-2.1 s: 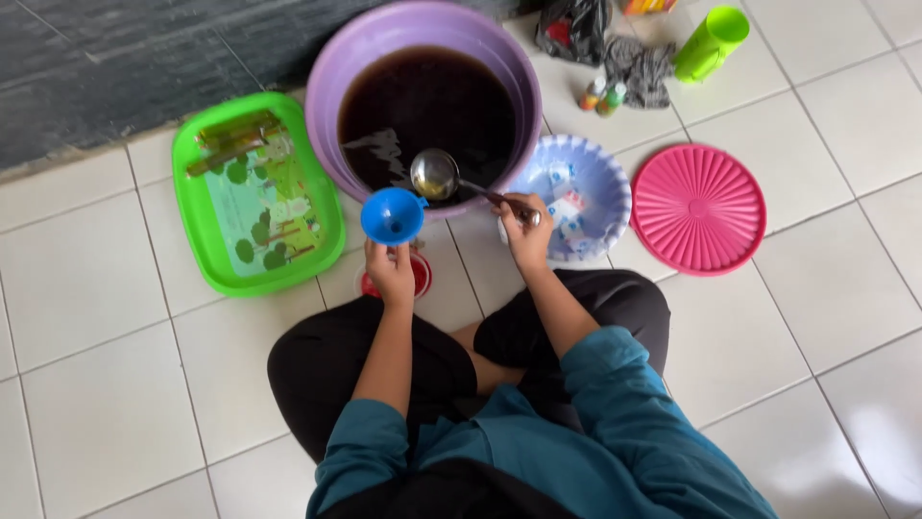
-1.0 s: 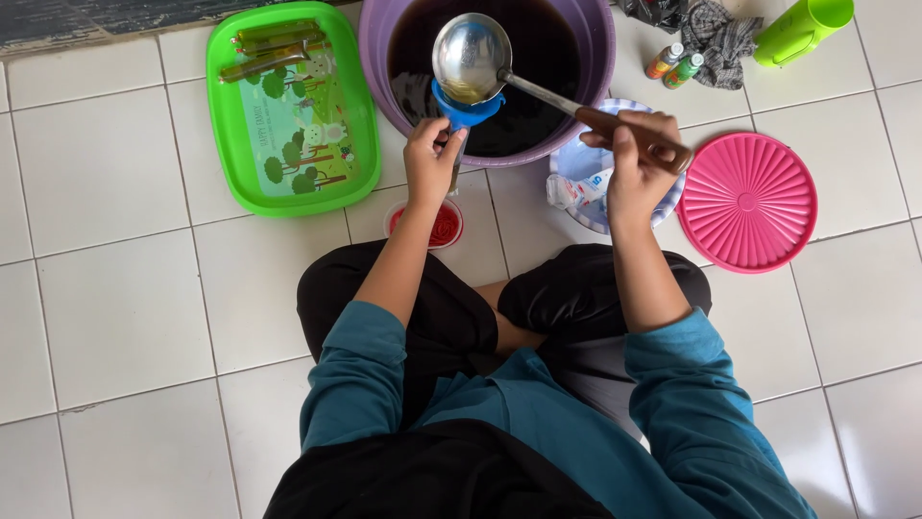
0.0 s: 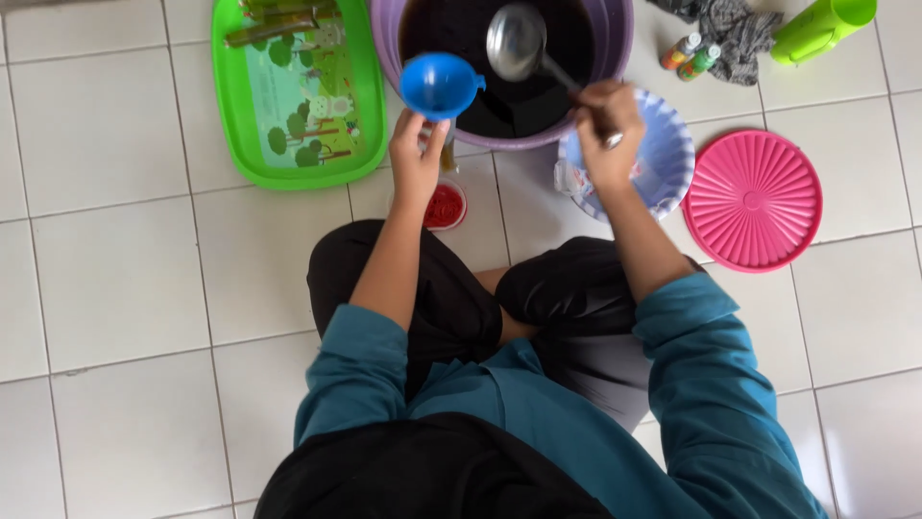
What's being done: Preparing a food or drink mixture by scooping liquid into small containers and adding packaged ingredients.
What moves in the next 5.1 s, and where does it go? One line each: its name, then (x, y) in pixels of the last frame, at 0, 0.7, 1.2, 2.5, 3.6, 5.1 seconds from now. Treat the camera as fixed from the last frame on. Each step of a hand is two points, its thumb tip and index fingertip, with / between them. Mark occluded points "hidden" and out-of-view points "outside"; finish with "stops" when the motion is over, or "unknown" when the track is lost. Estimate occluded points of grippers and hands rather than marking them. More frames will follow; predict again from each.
metal ladle with wooden handle: (558, 74) (555, 76) (553, 61) (504, 106) (511, 146) (503, 165)
blue plastic funnel: (439, 85) (440, 82) (458, 86) (449, 100) (443, 96) (577, 55)
right hand: (586, 104)/(579, 102) (600, 89)/(597, 86) (623, 80)/(616, 74) (547, 189)/(545, 176) (507, 217)/(506, 220) (589, 66)/(591, 68)

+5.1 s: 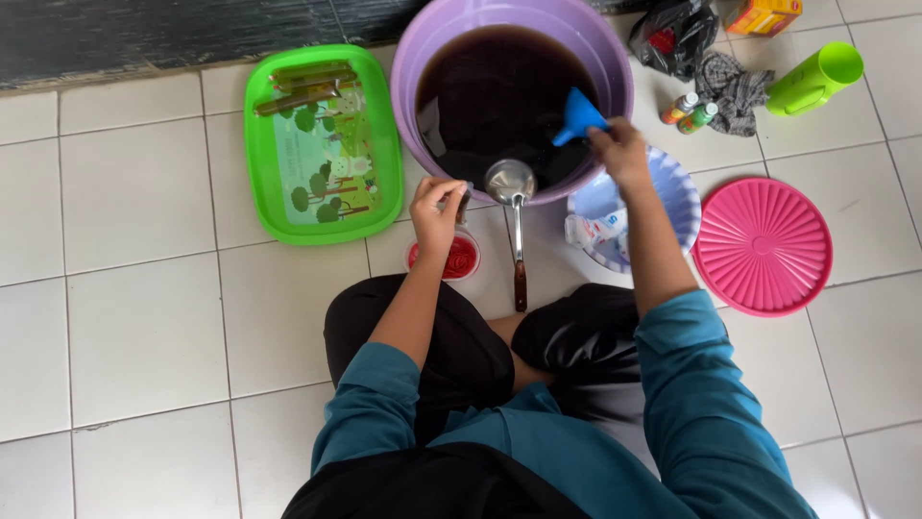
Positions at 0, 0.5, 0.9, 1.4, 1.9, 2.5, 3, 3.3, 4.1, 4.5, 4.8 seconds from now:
blue plastic funnel: (579, 118) (609, 195) stops
clear plastic ice-pop sleeve: (461, 203) (441, 205) (423, 205) (422, 203) (422, 204) (426, 203) (433, 204) (474, 210) (581, 186) (574, 178) (569, 176)
left hand: (463, 184)/(464, 181) (440, 182)/(441, 180) (423, 184)/(423, 181) (421, 181)/(422, 180) (421, 183)/(422, 182) (424, 183)/(426, 181) (436, 185)/(437, 183) (488, 193)/(489, 193) (560, 163)/(580, 144) (557, 122)/(579, 131) (553, 114)/(577, 128)
right hand: (591, 128)/(593, 129) (618, 195)/(622, 191) (461, 266)/(452, 258) (448, 254)/(448, 250) (446, 248)/(446, 242) (451, 249)/(442, 237) (456, 228)/(452, 205) (491, 201)/(492, 188) (604, 163)/(603, 164) (588, 126)/(583, 127) (581, 121)/(575, 121)

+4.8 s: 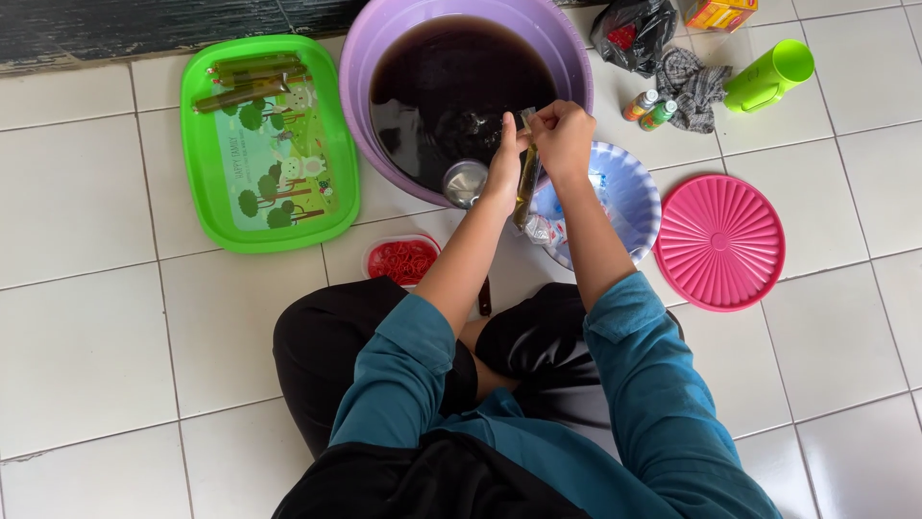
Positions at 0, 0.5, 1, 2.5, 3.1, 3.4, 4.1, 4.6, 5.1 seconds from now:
clear plastic ice-pop sleeve: (527, 176) (537, 171) (506, 195) (462, 193) (453, 194) (444, 203) (401, 202) (499, 256) (490, 242)
left hand: (508, 112)/(536, 126) (549, 144)/(553, 140) (525, 170)/(518, 167) (473, 168)/(472, 164) (463, 175)/(460, 171) (465, 170)/(464, 173) (452, 137)/(461, 142) (505, 158)/(502, 158) (501, 149)/(501, 151)
right hand: (538, 119)/(532, 119) (565, 132)/(569, 132) (521, 142)/(521, 139) (479, 141)/(490, 127) (450, 156)/(457, 146) (456, 156)/(466, 155) (526, 148)/(538, 172) (493, 182)/(501, 200) (528, 179)/(535, 178)

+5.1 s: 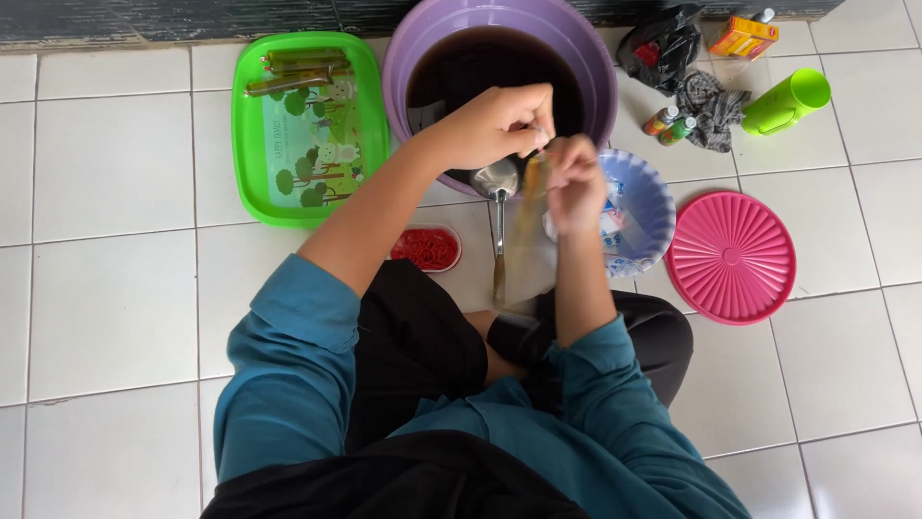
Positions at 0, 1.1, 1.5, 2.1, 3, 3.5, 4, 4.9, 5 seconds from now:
clear plastic ice-pop sleeve: (523, 223) (580, 126) (509, 214) (486, 214) (493, 219) (488, 220) (511, 203) (491, 209) (490, 217)
red rubber band: hidden (534, 167) (542, 180) hidden hidden hidden (475, 177) (506, 185) (508, 185)
left hand: (541, 137)/(541, 138) (525, 179)/(521, 185) (530, 193)/(532, 199) (527, 175)/(524, 177) (481, 175)/(479, 190) (484, 185)/(484, 183) (462, 182)/(442, 194) (497, 177)/(504, 189) (500, 177)/(507, 189)
right hand: (561, 171)/(568, 170) (561, 155)/(572, 121) (550, 160)/(589, 106) (503, 194)/(531, 133) (484, 194)/(495, 175) (486, 190)/(484, 186) (497, 179)/(498, 190) (506, 180)/(506, 176) (507, 177)/(507, 177)

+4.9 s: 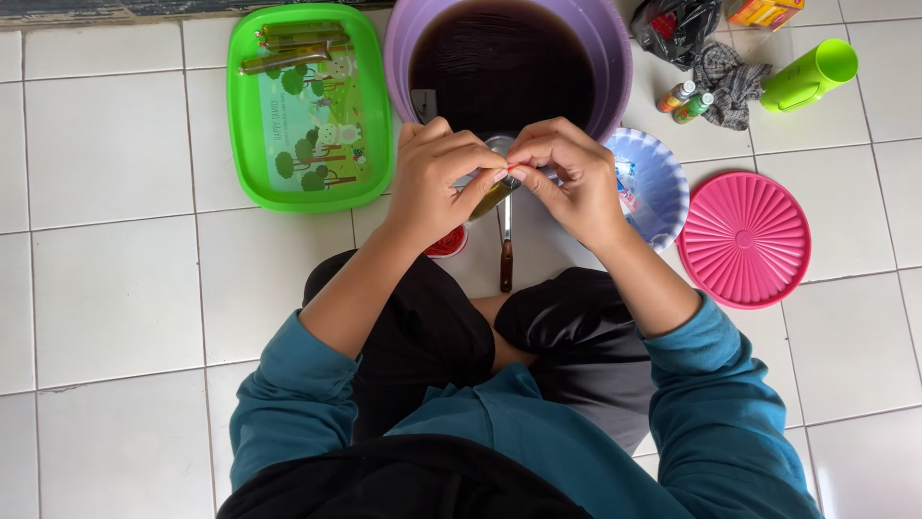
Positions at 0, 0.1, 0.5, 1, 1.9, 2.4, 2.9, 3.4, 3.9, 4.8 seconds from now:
clear plastic ice-pop sleeve: (493, 195) (492, 203) (513, 180) (490, 201) (509, 213) (490, 208) (483, 183) (501, 171) (487, 201) (494, 185)
red rubber band: (509, 169) (511, 169) (507, 162) (491, 141) hidden hidden (514, 137) (517, 143) (520, 149) (517, 151)
left hand: (499, 161)/(507, 174) (502, 160)/(510, 174) (478, 160)/(472, 172) (444, 140)/(480, 120) (519, 198)/(517, 189) (519, 188)/(518, 187) (497, 129)/(508, 132) (524, 149)/(525, 149) (520, 161)/(506, 151) (494, 147)/(492, 158)
right hand: (509, 164)/(509, 159) (510, 161)/(510, 161) (526, 149)/(524, 160) (517, 153)/(510, 168) (506, 186)/(528, 179) (503, 172)/(494, 167) (530, 127)/(532, 132) (529, 130)/(522, 103) (519, 143)/(551, 66) (528, 145)/(571, 62)

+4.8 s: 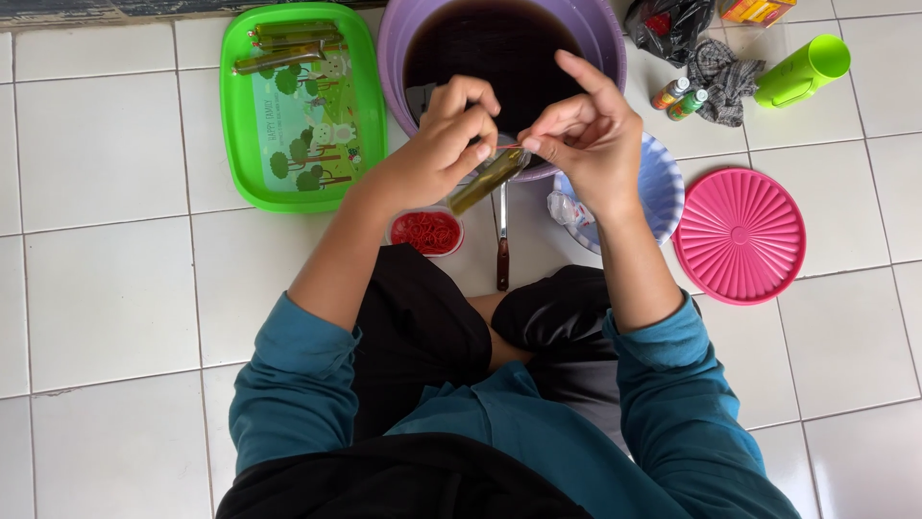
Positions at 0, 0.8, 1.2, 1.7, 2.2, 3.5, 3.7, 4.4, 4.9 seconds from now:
clear plastic ice-pop sleeve: (487, 180) (489, 189) (485, 180) (500, 200) (501, 168) (488, 175) (484, 215) (487, 181) (487, 165)
red rubber band: (510, 146) (511, 158) (507, 151) hidden hidden (525, 171) (520, 171) (537, 137) (504, 152)
left hand: (487, 142)/(484, 153) (498, 139)/(522, 123) (511, 128)/(519, 126) (520, 165)/(519, 146) (503, 141)/(503, 132) (517, 164)/(512, 179) (515, 157)/(511, 169) (534, 167)/(520, 163) (518, 178)/(494, 148)
right hand: (520, 139)/(562, 55) (500, 162)/(524, 145) (506, 153)/(527, 134) (517, 147)/(525, 145) (496, 177)/(492, 152) (546, 158)/(552, 160) (549, 172)/(555, 153) (530, 133)/(566, 74) (505, 139)/(520, 90)

